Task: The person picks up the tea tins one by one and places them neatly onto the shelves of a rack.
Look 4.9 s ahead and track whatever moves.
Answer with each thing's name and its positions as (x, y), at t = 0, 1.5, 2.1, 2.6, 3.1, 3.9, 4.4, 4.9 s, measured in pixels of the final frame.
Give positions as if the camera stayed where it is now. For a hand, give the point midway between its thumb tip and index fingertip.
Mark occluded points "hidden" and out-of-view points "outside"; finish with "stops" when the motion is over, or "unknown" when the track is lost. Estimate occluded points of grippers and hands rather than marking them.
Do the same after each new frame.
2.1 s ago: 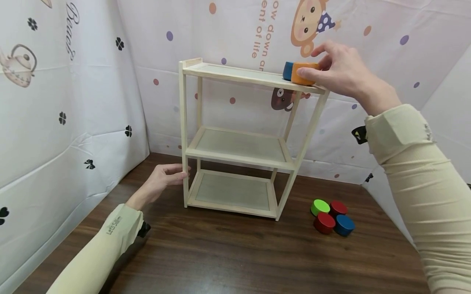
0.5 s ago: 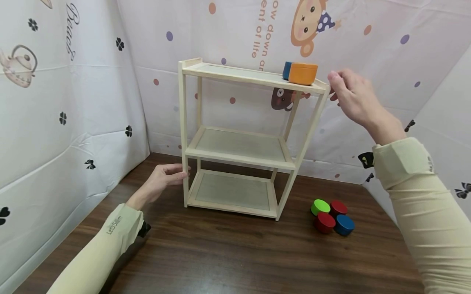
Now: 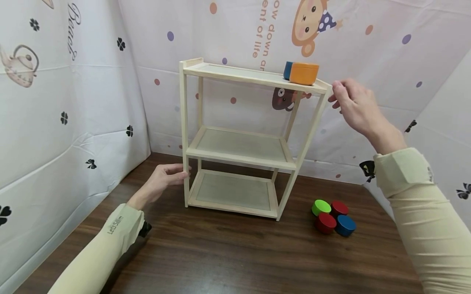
right hand: (336, 84) (332, 127) (332, 142) (331, 148) (328, 156) (327, 175) (324, 189) (322, 196)

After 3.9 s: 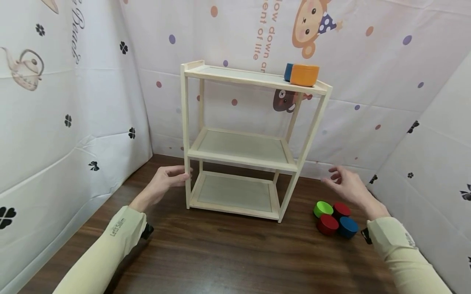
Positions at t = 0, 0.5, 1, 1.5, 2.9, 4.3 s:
green round tea tin: (323, 209) (323, 209) (323, 209) (320, 210) (319, 209) (319, 193)
right hand: (329, 177) (326, 190) (323, 198) (321, 202) (322, 208) (321, 191)

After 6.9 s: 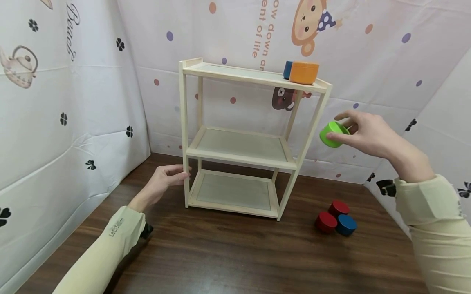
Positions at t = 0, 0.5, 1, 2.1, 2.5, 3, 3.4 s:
green round tea tin: (334, 135) (337, 127) (333, 127) (312, 103) (297, 90) (284, 65) (267, 49)
right hand: (333, 129) (337, 120) (334, 120) (311, 93) (297, 78) (284, 49) (267, 33)

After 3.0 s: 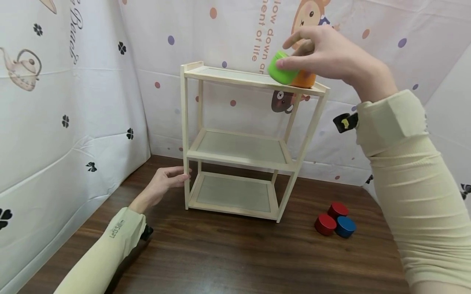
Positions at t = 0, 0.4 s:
green round tea tin: (283, 69) (266, 54)
right hand: (283, 54) (266, 38)

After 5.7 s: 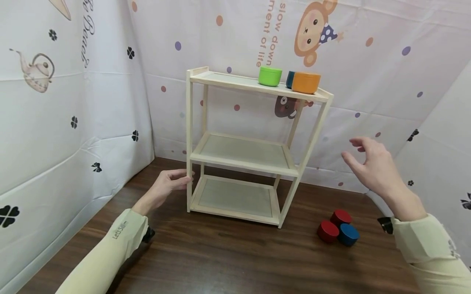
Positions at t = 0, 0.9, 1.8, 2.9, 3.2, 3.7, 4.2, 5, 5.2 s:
red round tea tin: (341, 218) (341, 218) (341, 218) (339, 213) (339, 206) (338, 197) (335, 188) (329, 176) (330, 172)
right hand: (351, 147) (344, 194) (347, 212) (344, 217) (342, 208) (338, 197) (335, 188) (329, 175) (329, 172)

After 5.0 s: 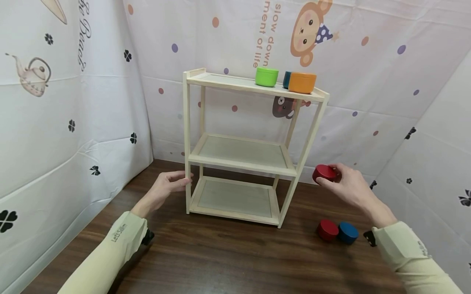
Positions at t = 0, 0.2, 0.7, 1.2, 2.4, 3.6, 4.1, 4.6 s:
red round tea tin: (325, 175) (325, 171) (327, 162) (327, 162) (335, 137) (338, 105) (324, 93) (307, 75)
right hand: (327, 174) (327, 171) (329, 163) (328, 161) (338, 134) (344, 100) (330, 87) (312, 70)

